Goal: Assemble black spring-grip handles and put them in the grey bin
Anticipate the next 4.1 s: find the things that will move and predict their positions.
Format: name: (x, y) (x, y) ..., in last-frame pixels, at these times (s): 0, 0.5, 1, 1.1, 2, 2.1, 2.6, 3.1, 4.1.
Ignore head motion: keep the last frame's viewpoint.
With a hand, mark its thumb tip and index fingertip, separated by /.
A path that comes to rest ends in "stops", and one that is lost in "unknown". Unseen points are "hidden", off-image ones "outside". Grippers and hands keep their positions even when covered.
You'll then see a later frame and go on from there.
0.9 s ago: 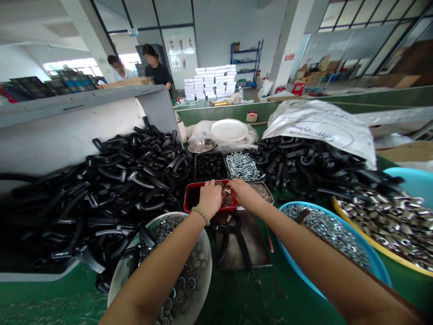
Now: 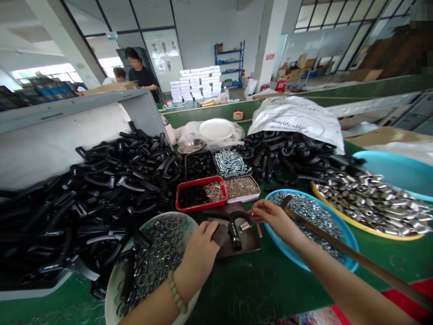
wooden-handled hammer: (318, 232) (318, 232) (318, 232) (318, 232) (292, 215) (293, 215) (266, 224) (299, 206) (319, 225)
black two-handled spring grip: (229, 224) (228, 231) (228, 231) (228, 231) (235, 230) (235, 230) (234, 231) (234, 229) (231, 230)
left hand: (218, 240)/(226, 229) (214, 192)/(212, 193) (212, 188)/(211, 191) (210, 186)/(212, 187) (228, 223)/(233, 209) (230, 223)/(236, 214) (229, 238)/(233, 229) (226, 241)/(236, 235) (237, 182)/(236, 185)
right hand: (252, 209)/(255, 211) (248, 226)/(248, 230) (246, 224)/(248, 228) (246, 225)/(248, 229) (295, 220)/(294, 214) (297, 220)/(297, 215) (265, 232)/(259, 225) (300, 213)/(296, 203) (244, 199)/(239, 200)

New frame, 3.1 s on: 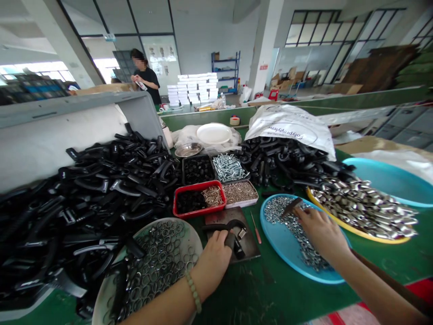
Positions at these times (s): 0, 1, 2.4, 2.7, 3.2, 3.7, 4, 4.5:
wooden-handled hammer: (298, 211) (317, 230) (317, 230) (317, 230) (299, 215) stops
left hand: (226, 248)/(236, 241) (236, 187)/(235, 190) (230, 232)/(227, 232) (226, 237)/(228, 239) (228, 246)/(229, 246) (228, 234)/(227, 235) (229, 229)/(227, 230) (227, 235)/(228, 237)
right hand: (298, 217)/(294, 207) (244, 204)/(238, 205) (260, 220)/(252, 215) (278, 222)/(271, 217) (307, 227)/(307, 221) stops

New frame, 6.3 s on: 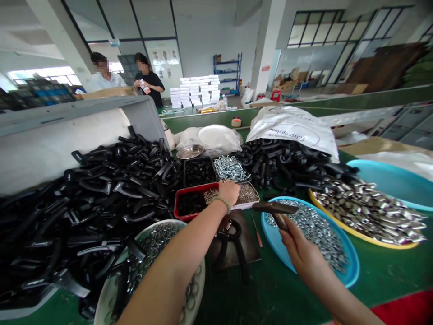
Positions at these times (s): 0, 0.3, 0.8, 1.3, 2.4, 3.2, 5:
wooden-handled hammer: (280, 220) (277, 223) (273, 232) (272, 236) (294, 213) (322, 245) (322, 245)
black two-handled spring grip: (230, 237) (230, 237) (234, 238) (235, 238) (229, 239) (243, 243) outside
left hand: (239, 192)/(237, 195) (238, 186)/(238, 189) (230, 233)/(230, 232) (231, 240)/(233, 239) (201, 202)/(203, 203) (212, 243)/(211, 236) outside
right hand: (282, 230)/(276, 214) (280, 235)/(274, 220) (276, 245)/(269, 230) (275, 248)/(268, 234) (303, 230)/(299, 213) (255, 242)/(255, 254) unknown

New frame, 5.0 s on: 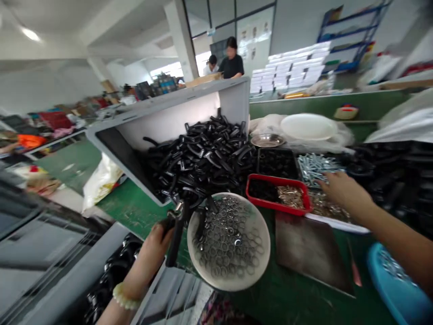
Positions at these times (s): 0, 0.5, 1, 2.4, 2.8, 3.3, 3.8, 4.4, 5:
black two-handled spring grip: (175, 224) (172, 208) (167, 223) stops
silver bolt: hidden (340, 175) (351, 242) hidden hidden (314, 268) outside outside (350, 298)
small black adjustment knob: hidden hidden hidden (314, 262) (310, 275) (319, 290) outside outside outside
small silver nut: hidden hidden hidden hidden hidden hidden hidden outside (388, 282)
left hand: (176, 229)/(177, 228) (181, 209)/(179, 208) (277, 168)/(273, 163) (326, 274)/(322, 258) (308, 285)/(308, 274) (261, 221)/(259, 221) (415, 295)/(400, 282) outside (352, 292)/(351, 286)

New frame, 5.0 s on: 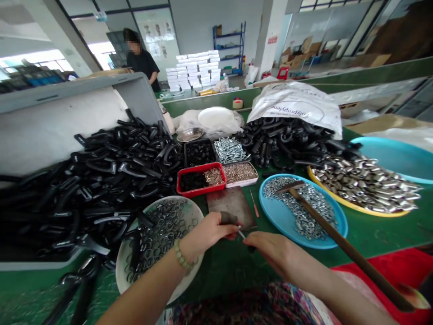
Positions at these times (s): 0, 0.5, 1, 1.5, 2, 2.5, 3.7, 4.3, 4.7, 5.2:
wooden-handled hammer: (317, 217) (317, 217) (317, 217) (317, 217) (317, 217) (317, 217) (317, 217) (317, 217) (317, 217) (289, 190)
black curved plastic handle: hidden hidden hidden (98, 196) (216, 223) (225, 235) (228, 210) stops
silver bolt: (242, 235) (242, 238) (232, 228) (232, 217) (235, 225) hidden hidden hidden hidden hidden
small black adjustment knob: (250, 246) (254, 245) (241, 234) (241, 224) (244, 236) (246, 248) hidden hidden hidden hidden
small silver nut: (258, 210) (234, 232) (227, 224) (228, 213) (232, 222) hidden hidden hidden hidden hidden
left hand: (242, 230)/(243, 225) (217, 228)/(234, 226) (171, 219)/(182, 207) (114, 198)/(109, 192) (227, 220)/(219, 211) (239, 244)/(232, 225) (231, 220)/(234, 204) (229, 220)/(228, 205) stops
right hand: (259, 250)/(245, 244) (249, 238)/(245, 237) (243, 233)/(239, 230) (243, 223)/(239, 218) (251, 244)/(233, 235) (250, 249)/(242, 245) (207, 175)/(206, 177) (235, 200)/(232, 202) (230, 204)/(230, 207) (291, 200)/(288, 193)

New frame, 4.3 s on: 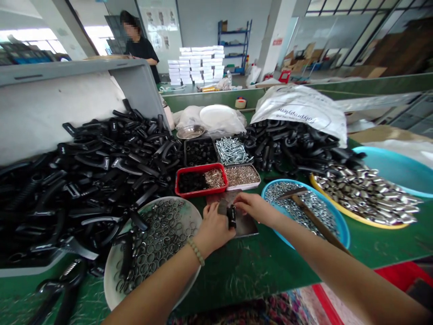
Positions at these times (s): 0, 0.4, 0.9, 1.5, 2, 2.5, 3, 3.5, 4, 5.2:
wooden-handled hammer: (313, 218) (313, 218) (296, 198) (282, 197) (250, 206) (331, 225) stops
black curved plastic handle: (231, 216) (231, 216) (232, 218) (232, 218) (231, 215) (235, 210) (232, 214) (240, 234) (235, 225) (230, 216)
silver coil spring: hidden hidden hidden hidden hidden hidden (375, 189) (260, 215) (250, 222) (219, 191)
left hand: (231, 226)/(230, 210) (232, 226)/(229, 208) (231, 227)/(230, 211) (230, 226)/(233, 210) (228, 224)/(229, 209) (227, 198)/(237, 199) (238, 208)/(224, 198) (250, 239)/(244, 220) (249, 232)/(241, 209) (227, 200)/(223, 197)
right hand: (238, 205)/(235, 207) (233, 210)/(232, 212) (297, 209)/(293, 201) (279, 212)/(274, 201) (252, 216)/(245, 208) (324, 203)/(323, 202) (370, 190)/(372, 190) (258, 221)/(256, 221) (251, 224)/(252, 223) (296, 158)/(294, 159)

